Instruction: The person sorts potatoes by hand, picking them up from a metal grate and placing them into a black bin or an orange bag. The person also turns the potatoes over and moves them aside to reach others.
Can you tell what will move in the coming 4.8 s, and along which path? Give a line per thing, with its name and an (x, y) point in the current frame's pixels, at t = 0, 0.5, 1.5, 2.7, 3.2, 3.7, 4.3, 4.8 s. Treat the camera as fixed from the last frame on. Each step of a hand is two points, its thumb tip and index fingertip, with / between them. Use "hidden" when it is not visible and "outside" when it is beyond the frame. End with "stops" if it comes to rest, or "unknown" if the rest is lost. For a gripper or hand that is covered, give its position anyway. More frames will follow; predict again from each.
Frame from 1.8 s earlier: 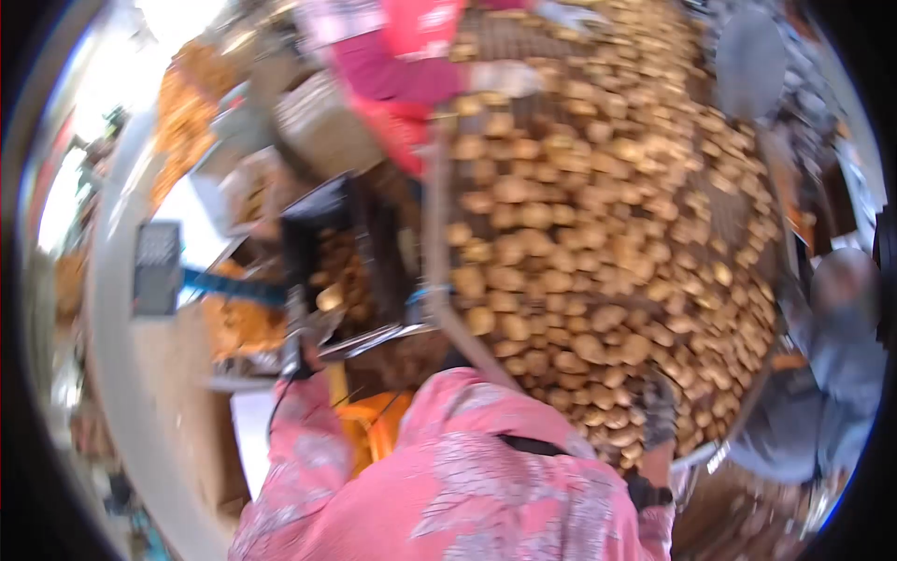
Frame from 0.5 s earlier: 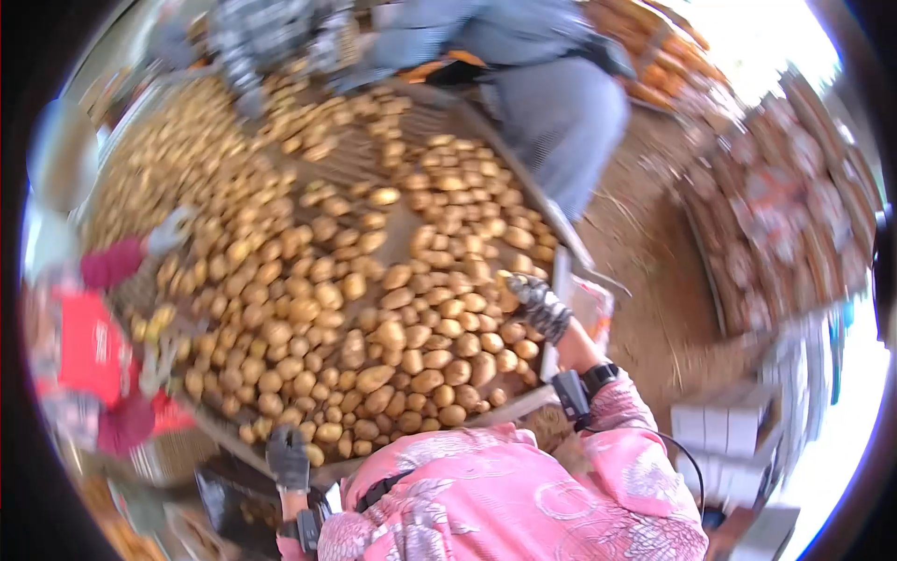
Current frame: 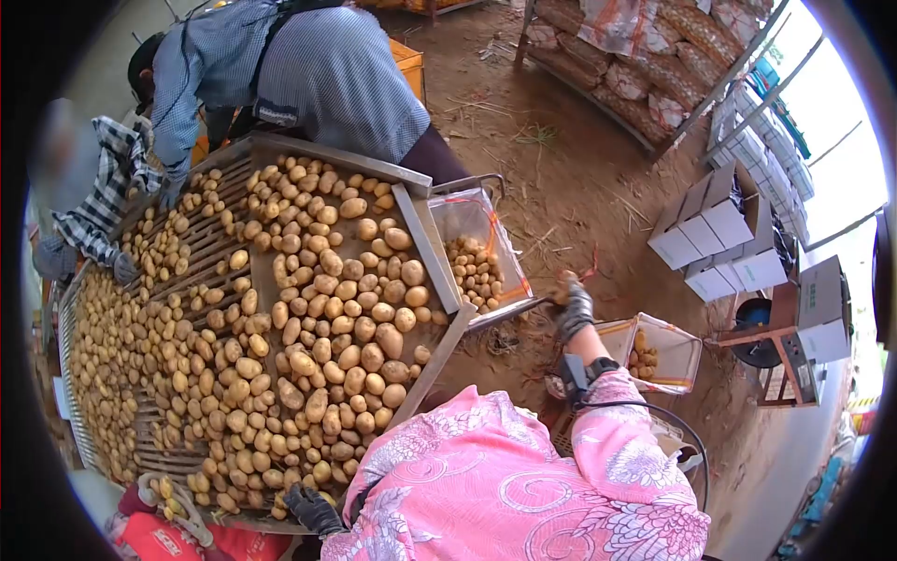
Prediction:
round yellow potato: hidden hidden hidden (311, 475) (326, 455) (322, 463) (313, 468) (335, 546)
round tan potato: hidden hidden hidden hidden hidden (305, 446) (290, 456) (315, 543)
left hand: (306, 486)/(296, 484) (306, 489)/(297, 485) (300, 487)/(295, 487) (288, 470)/(300, 459) (312, 445)/(307, 432) (294, 453)/(304, 435) (270, 463)/(290, 442) (309, 556)/(309, 536)
right hand: (569, 274)/(565, 280) (526, 258)/(523, 255) (298, 367)/(279, 366) (343, 367)/(323, 355) (330, 352)/(312, 339) (355, 327)/(333, 293) (352, 330)/(330, 327) (347, 342)/(329, 322)

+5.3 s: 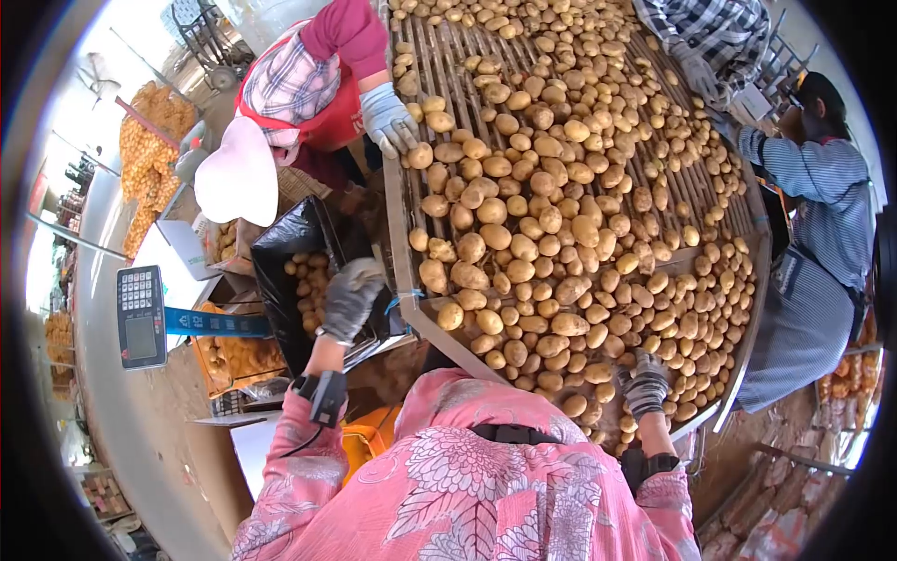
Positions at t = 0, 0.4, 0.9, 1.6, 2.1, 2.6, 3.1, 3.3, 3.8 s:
blemished potato: hidden hidden (386, 286) (382, 337) (662, 435) hidden hidden hidden hidden
left hand: (378, 282)/(374, 268) (451, 262)/(449, 240) (364, 278)/(381, 270) (357, 325)/(391, 314) (636, 412)/(632, 397) (547, 316)/(550, 307) (478, 299)/(484, 273) (469, 299)/(465, 263) (518, 266)/(505, 219)
right hand: (620, 371)/(641, 350) (618, 376)/(638, 354) (617, 368)/(641, 350) (631, 366)/(647, 351) (653, 441)/(670, 420) outside (641, 340)/(653, 317) (563, 298)/(563, 263) (583, 262)/(584, 232)

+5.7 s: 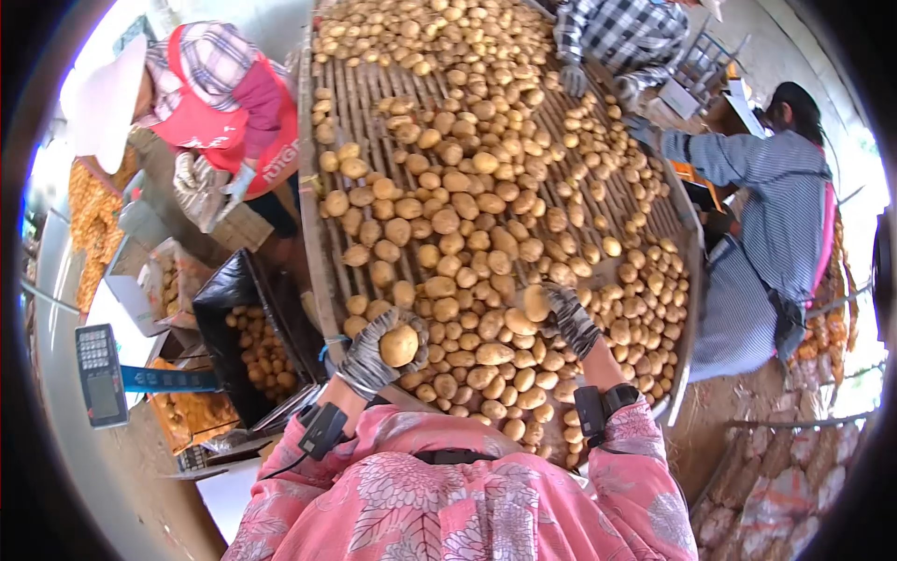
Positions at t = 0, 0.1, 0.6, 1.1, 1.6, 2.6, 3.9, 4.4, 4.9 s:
large round yellow potato: (398, 345) (414, 353) (433, 377) (320, 424) (307, 515) hidden hidden hidden hidden
large oval yellow potato: (535, 302) (533, 305) (480, 323) (325, 389) (296, 495) hidden hidden hidden hidden
smooth yellow potato: hidden hidden hidden hidden hidden hidden (448, 292) (357, 333) (317, 371)
left hand: (389, 308)/(412, 322) (407, 319)/(426, 329) (447, 336)/(464, 333) (311, 399)/(325, 376) (298, 494)/(298, 484) (320, 499)/(316, 499) (456, 293)/(450, 274) (332, 290)/(376, 306) (276, 324)/(329, 338)
right hand: (541, 292)/(534, 288) (550, 293)/(532, 296) (464, 332)/(469, 307) (520, 319)/(523, 296) (523, 325)/(523, 300) (520, 333)/(523, 303) (542, 352)/(547, 318) (440, 357)/(424, 326) (469, 340)/(465, 316)

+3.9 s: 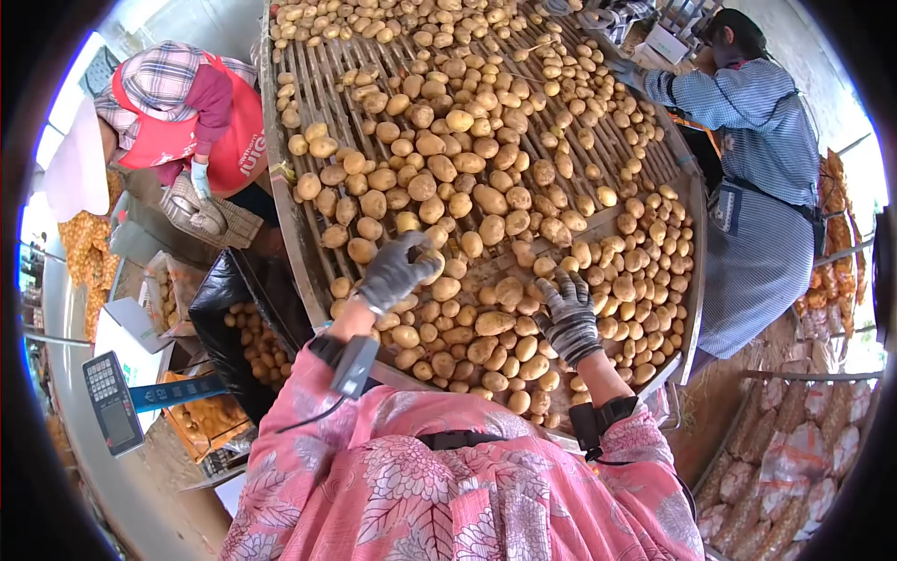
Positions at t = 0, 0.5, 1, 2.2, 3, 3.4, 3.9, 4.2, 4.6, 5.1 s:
smooth yellow potato: (429, 264) (331, 322) (297, 367) hidden hidden hidden hidden hidden hidden hidden
large oval tan potato: hidden hidden hidden (389, 301) (369, 323) (356, 337) (375, 347) (360, 368) (341, 376) (287, 499)
large round tan potato: hidden hidden hidden (356, 295) (361, 299) (365, 302) (372, 306) (351, 329) (333, 336) (276, 478)
long rough potato: hidden hidden hidden hidden hidden hidden (440, 305) (388, 338) (364, 344) (298, 482)
left hand: (436, 264)/(429, 243) (301, 281)/(346, 292) (251, 325)/(302, 332) (304, 346)/(297, 326) (389, 332)/(392, 284) (334, 308)/(364, 282) (355, 299)/(390, 283) (331, 324)/(364, 308) (312, 334)/(350, 314) (268, 482)/(281, 472)
right hand: (539, 316)/(542, 280) (429, 333)/(409, 302) (460, 311)/(452, 286) (516, 314)/(513, 289) (432, 298)/(412, 284) (424, 288)/(413, 270) (444, 299)/(438, 281) (420, 308)/(414, 297) (409, 310)/(404, 297) (489, 283)/(488, 278)

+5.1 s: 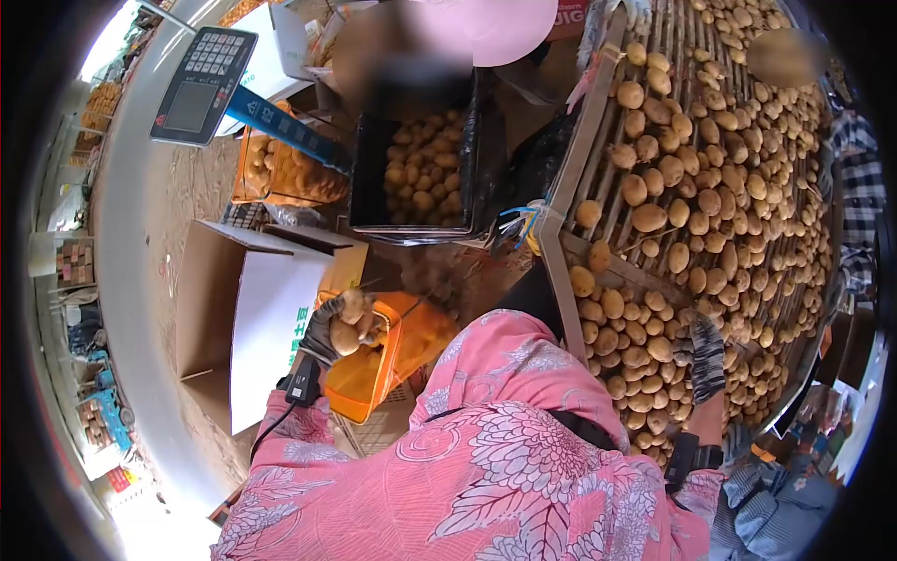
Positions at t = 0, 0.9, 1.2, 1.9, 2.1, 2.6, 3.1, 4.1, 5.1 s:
long rough potato: (370, 327) (520, 272) (723, 406) hidden hidden hidden hidden hidden hidden
oval golden potato: hidden hidden hidden hidden hidden hidden (656, 312) (609, 303) (427, 184)
oval tan potato: hidden hidden hidden hidden hidden hidden hidden (637, 288) (422, 166)
oblong golden potato: hidden hidden hidden hidden hidden hidden hidden (684, 256) (654, 234)
left hand: (334, 301)/(358, 300) (489, 218)/(542, 224) (735, 412)/(738, 380) (640, 309)/(669, 297) (640, 316)/(670, 302) (638, 305)/(659, 288) (672, 289)/(674, 306) (632, 272)/(639, 288) (410, 157)/(412, 160)
right hand: (691, 320)/(687, 313) (700, 347)/(696, 336) (712, 398)/(729, 365) (445, 549)/(454, 538) (520, 543)/(518, 540) (708, 384)/(728, 377) (732, 319)/(740, 301) (680, 267)/(696, 243) (656, 246)/(666, 216)

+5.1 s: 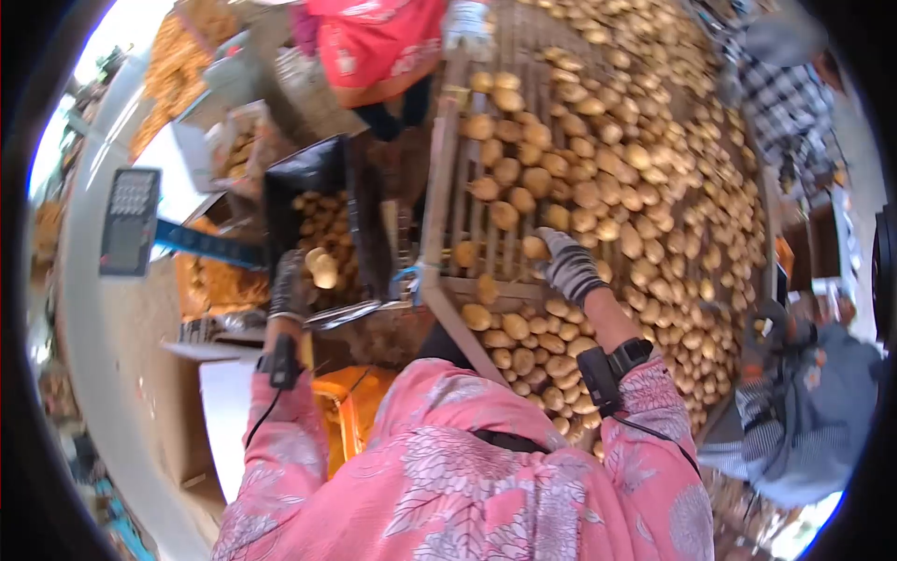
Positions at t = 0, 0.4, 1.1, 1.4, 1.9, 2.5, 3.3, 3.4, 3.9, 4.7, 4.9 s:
oblong golden potato: (534, 248) (563, 296) (420, 312) (409, 329) (430, 319) (450, 327) (582, 312) (584, 315) (486, 283) hidden hidden
small tan potato: hidden hidden hidden hidden hidden hidden hidden hidden hidden (651, 386) (669, 402)
left hand: (302, 253)/(306, 254) (543, 276)/(557, 276) (417, 268)/(439, 289) (394, 273)/(451, 293) (411, 282)/(452, 299) (457, 293)/(478, 303) (584, 274)/(600, 282) (592, 282)/(615, 289) (495, 248)/(505, 254) (581, 335)/(585, 321) (590, 339)/(611, 313)
right hand: (539, 258)/(541, 227) (573, 305)/(568, 270) (598, 320)/(614, 299) (595, 328)/(611, 300) (600, 330)/(610, 307) (601, 332)/(611, 311) (560, 343)/(606, 276) (561, 338)/(599, 278) (614, 351)/(611, 342) (638, 393)/(657, 373) (656, 410)/(673, 390)

